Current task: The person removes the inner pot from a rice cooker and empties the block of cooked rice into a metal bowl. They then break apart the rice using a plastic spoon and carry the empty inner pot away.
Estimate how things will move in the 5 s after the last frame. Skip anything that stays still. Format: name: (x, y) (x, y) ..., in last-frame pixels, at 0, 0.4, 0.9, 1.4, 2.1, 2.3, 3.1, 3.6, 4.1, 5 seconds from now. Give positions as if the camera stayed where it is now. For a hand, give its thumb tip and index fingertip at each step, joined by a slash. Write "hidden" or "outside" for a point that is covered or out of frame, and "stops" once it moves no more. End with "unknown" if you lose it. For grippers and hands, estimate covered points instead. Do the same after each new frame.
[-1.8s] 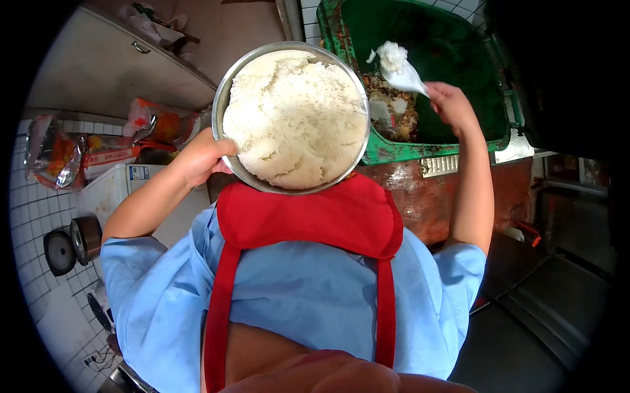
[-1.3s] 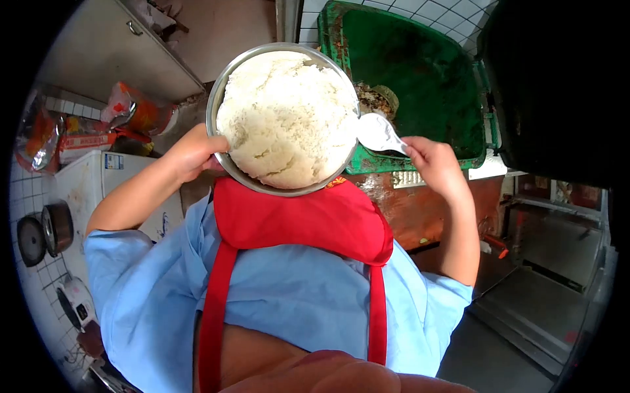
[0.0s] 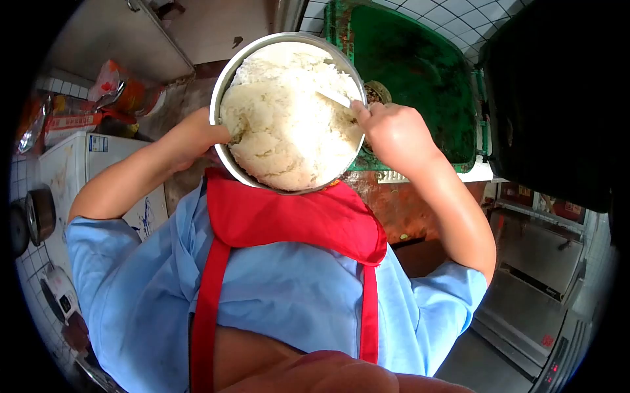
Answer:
metal bowl of cooked rice: (288, 112) (288, 113) (287, 113) (288, 113) (288, 113) (291, 113) (293, 114) (287, 117) (290, 117) (290, 125)
white plastic rice spoon: (335, 98) (350, 112) (338, 114) (333, 132) (334, 144) (339, 116) (338, 55) (311, 106) (308, 128) (299, 150)
left hand: (228, 136)/(243, 124) (231, 135)/(246, 123) (224, 138)/(241, 124) (227, 138)/(242, 120) (228, 136)/(242, 124) (231, 137)/(244, 122) (231, 137)/(243, 123) (231, 140)/(243, 127) (232, 142)/(247, 126) (238, 162)/(248, 146)
right hand: (370, 121)/(365, 109) (367, 122)/(366, 120) (363, 132)/(361, 130) (367, 150)/(364, 149) (345, 146)/(337, 146) (367, 133)/(354, 127) (379, 93)/(368, 67) (351, 138)/(333, 109) (343, 154)/(323, 131) (349, 153)/(311, 136)

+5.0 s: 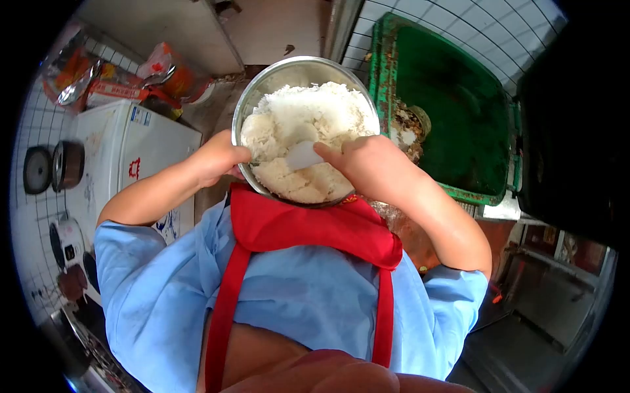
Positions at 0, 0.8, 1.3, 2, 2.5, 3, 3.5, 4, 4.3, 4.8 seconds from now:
metal bowl of cooked rice: (305, 131) (357, 136) (419, 134) (351, 86) (287, 83) (302, 70) (309, 68) (318, 63) (322, 62) (315, 60)
white plastic rice spoon: (305, 155) (400, 135) (447, 125) (371, 90) (271, 42) outside (301, 43) (303, 7) (312, 23) outside
left hand: (252, 158)/(265, 144) (343, 193)/(332, 179) (435, 178)/(417, 170) (390, 119)/(367, 119) (330, 127)/(312, 129) (344, 116)/(321, 118) (353, 112)/(332, 113) (363, 109)/(336, 113) (365, 107)/(338, 110) (359, 110)/(334, 114)
right hand: (354, 165)/(318, 144) (425, 132)/(413, 119) (453, 105)/(446, 106) (370, 62)/(358, 61) (279, 15)/(276, 17) outside (322, 21)/(312, 23) outside (324, 0)/outside outside

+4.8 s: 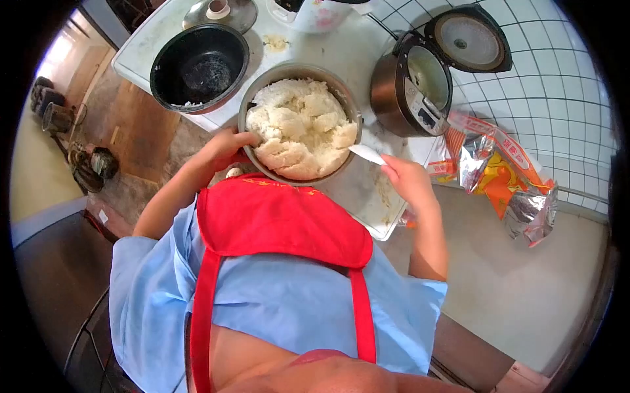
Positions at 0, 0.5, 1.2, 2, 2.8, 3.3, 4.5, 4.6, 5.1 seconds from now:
white plastic rice spoon: (368, 154) (345, 143) (352, 121) (374, 166) (341, 131) (333, 175) (296, 146) (293, 141) (290, 152)
left hand: (257, 136)/(260, 131) (261, 139)/(263, 128) (263, 140)/(269, 135) (266, 140)/(270, 139) (268, 140)/(270, 131) (267, 136)/(269, 133) (264, 138)/(268, 138) (263, 136)/(267, 137) (257, 133)/(251, 123)
right hand: (386, 168)/(385, 157) (364, 154)/(362, 141) (371, 132)/(364, 119) (397, 178)/(393, 162) (352, 145)/(352, 132) (352, 192)/(347, 175) (322, 167)/(319, 153) (316, 160)/(317, 155) (322, 168)/(324, 163)

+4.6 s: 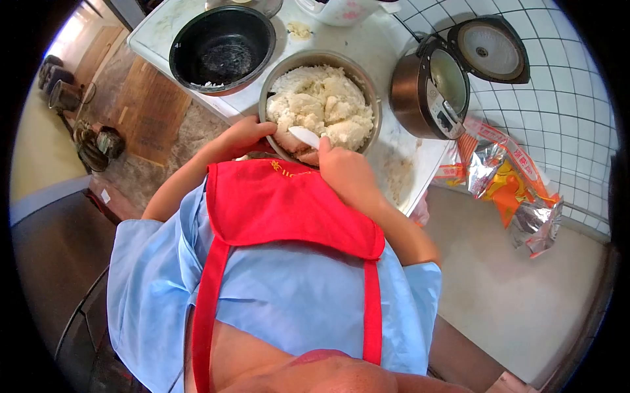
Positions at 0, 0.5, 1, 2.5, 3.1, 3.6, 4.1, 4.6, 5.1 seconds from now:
white plastic rice spoon: (306, 138) (303, 150) (301, 134) (358, 103) (337, 93) (312, 91) (312, 91) hidden hidden
black rice cooker inner pot: (222, 50) (222, 50) (222, 50) (218, 46) (152, 135) (148, 217) (116, 335) outside outside
left hand: (277, 127)/(282, 128) (272, 124)/(266, 113) (266, 120)/(262, 112) (183, 70)/(193, 71) (147, 172)/(151, 165) (162, 250)/(158, 237) (143, 338)/(139, 327) outside outside
right hand: (328, 156)/(329, 151) (333, 165)/(335, 160) (331, 142)/(334, 141) (378, 141)/(380, 123) (355, 109)/(358, 87) (366, 155)/(350, 142) (225, 182)/(222, 164) (103, 300)/(100, 294) (81, 340)/(82, 340)

